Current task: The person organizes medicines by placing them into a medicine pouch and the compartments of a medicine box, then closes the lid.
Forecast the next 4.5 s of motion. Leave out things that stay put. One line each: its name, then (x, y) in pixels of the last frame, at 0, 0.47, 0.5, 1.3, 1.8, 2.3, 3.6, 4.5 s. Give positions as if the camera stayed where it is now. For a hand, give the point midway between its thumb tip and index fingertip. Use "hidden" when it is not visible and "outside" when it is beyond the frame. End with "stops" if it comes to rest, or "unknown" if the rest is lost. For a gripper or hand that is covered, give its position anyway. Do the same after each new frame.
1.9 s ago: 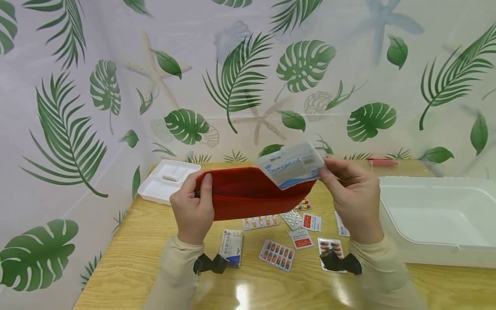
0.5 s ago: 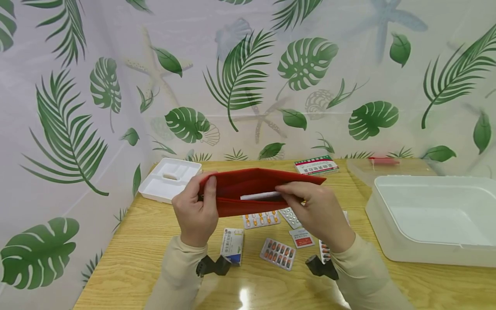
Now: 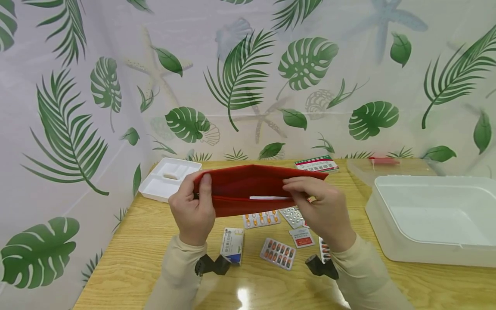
red medicine pouch: (252, 190) (242, 184) (242, 183) (234, 181) (234, 182) (236, 184) (238, 186) hidden
white and blue surgical packet: (268, 198) (259, 188) (259, 187) (252, 185) (252, 186) (253, 187) (255, 191) hidden
white, green and red medicine box: (316, 165) (316, 165) (316, 165) (316, 165) (316, 165) (314, 166) (316, 177) (318, 177)
left hand: (222, 172) (206, 167) (205, 167) stops
right hand: (291, 186) (321, 168) (324, 167) (341, 155) (336, 164) (330, 165) (330, 176) (332, 178)

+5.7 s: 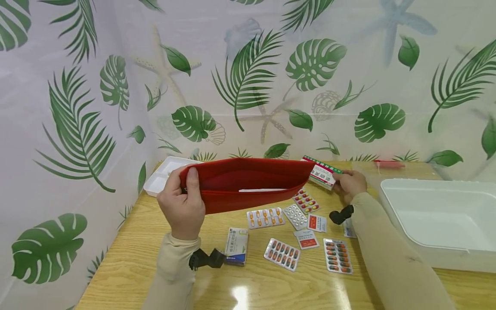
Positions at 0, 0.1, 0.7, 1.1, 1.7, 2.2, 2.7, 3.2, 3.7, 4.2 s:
red medicine pouch: (244, 184) (244, 185) (248, 186) (251, 185) (254, 186) (255, 191) (255, 187) (259, 187) (258, 187) (249, 185)
white and blue surgical packet: (262, 190) (262, 191) (264, 192) (267, 193) (270, 195) (273, 199) hidden hidden hidden hidden
white, green and red medicine box: (321, 172) (318, 168) (321, 143) (327, 133) (326, 141) (293, 175) (277, 182) (263, 190) (261, 196) (259, 191)
left hand: (210, 166) (210, 166) (213, 166) (218, 164) (221, 166) (224, 167) (224, 169) (226, 168) (225, 168) (213, 164)
right hand: (337, 171) (335, 167) (339, 152) (350, 146) (359, 151) (333, 175) (314, 182) (299, 188) (293, 192) (302, 183)

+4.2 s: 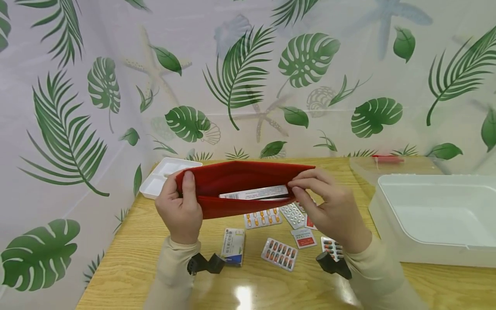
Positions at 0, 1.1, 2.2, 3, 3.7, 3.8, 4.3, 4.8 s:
red medicine pouch: (243, 189) (218, 178) (224, 180) (223, 181) (223, 182) (222, 182) (222, 181) (230, 184)
white, green and red medicine box: (254, 194) (231, 179) (236, 182) (237, 183) (237, 184) (236, 183) (237, 184) (242, 187)
small white and blue medicine box: (233, 246) (233, 246) (233, 246) (234, 248) (247, 217) (255, 211) (289, 181) (327, 150)
left hand: (205, 170) (183, 164) (187, 165) unknown
right hand: (296, 185) (305, 179) (249, 229) (246, 234) (260, 205) (265, 199) (297, 175) (334, 150)

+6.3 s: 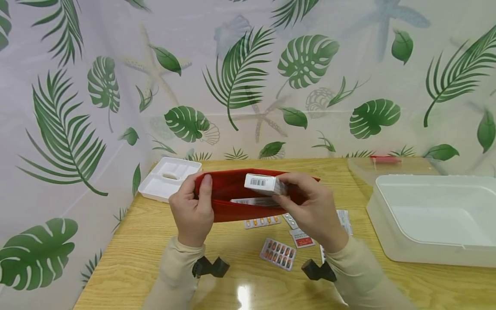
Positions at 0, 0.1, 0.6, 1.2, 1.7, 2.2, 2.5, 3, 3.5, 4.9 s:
red medicine pouch: (250, 195) (250, 195) (254, 196) (257, 198) (248, 196) (234, 188) (229, 186) stops
white, green and red medicine box: (254, 202) (254, 202) (255, 208) (261, 213) (256, 210) (255, 198) (252, 195) stops
small white and blue medicine box: (264, 184) (262, 186) (258, 196) (256, 201) (248, 199) (241, 189) (236, 186) stops
left hand: (223, 173) (223, 173) (228, 175) (233, 177) (221, 173) (203, 167) (198, 166) stops
right hand: (281, 187) (279, 188) (272, 192) (271, 197) (267, 198) (288, 181) (313, 166) (335, 167) (330, 182) (315, 200)

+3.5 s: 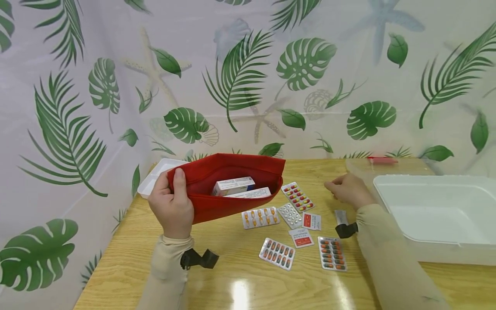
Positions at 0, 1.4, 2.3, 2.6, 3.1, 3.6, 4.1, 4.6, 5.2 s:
red medicine pouch: (226, 186) (227, 187) (229, 187) (229, 187) (237, 191) (241, 192) (245, 196) stops
white, green and red medicine box: (249, 194) (250, 195) (250, 195) (251, 196) (256, 204) (258, 207) (261, 210) stops
small white and blue medicine box: (233, 186) (234, 187) (236, 187) (236, 187) (242, 193) (244, 195) (249, 198) (255, 203) (254, 203)
red and yellow capsule blister pack: (298, 196) (297, 196) (307, 169) (313, 156) (310, 145) (278, 164) (258, 185) (254, 192) (249, 193)
left hand: (196, 166) (197, 166) (198, 167) (199, 166) (207, 167) (211, 169) (218, 172) (225, 175) (223, 174)
right hand: (328, 183) (313, 200) (319, 174) (323, 166) (325, 159) (302, 174) (284, 183) (278, 187) (274, 190)

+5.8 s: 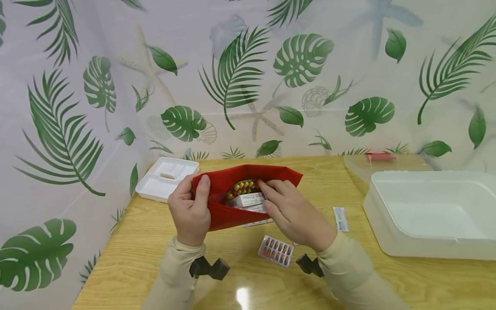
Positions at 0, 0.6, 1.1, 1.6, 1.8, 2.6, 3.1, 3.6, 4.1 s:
red medicine pouch: (243, 196) (233, 193) (221, 188) (223, 189) (223, 189) (225, 190) stops
white, green and red medicine box: (256, 208) (256, 203) (247, 195) (247, 195) (247, 195) (249, 197) (249, 197) (249, 197) (252, 201)
small white and blue medicine box: (246, 201) (243, 196) (233, 190) (233, 190) (233, 190) (235, 191) (235, 191) (235, 191) (238, 194)
red and yellow capsule blister pack: (242, 188) (233, 185) (221, 181) (223, 182) stops
orange and green capsule blister pack: (329, 249) (329, 249) (329, 249) (329, 249) (329, 249) (329, 250) (325, 244) (316, 228) (302, 192)
left hand: (220, 173) (204, 169) (193, 166) (195, 166) (195, 165) (197, 166) stops
right hand: (267, 189) (274, 185) (317, 177) (328, 207) (328, 221) (326, 237) (323, 224) (319, 209) (319, 178)

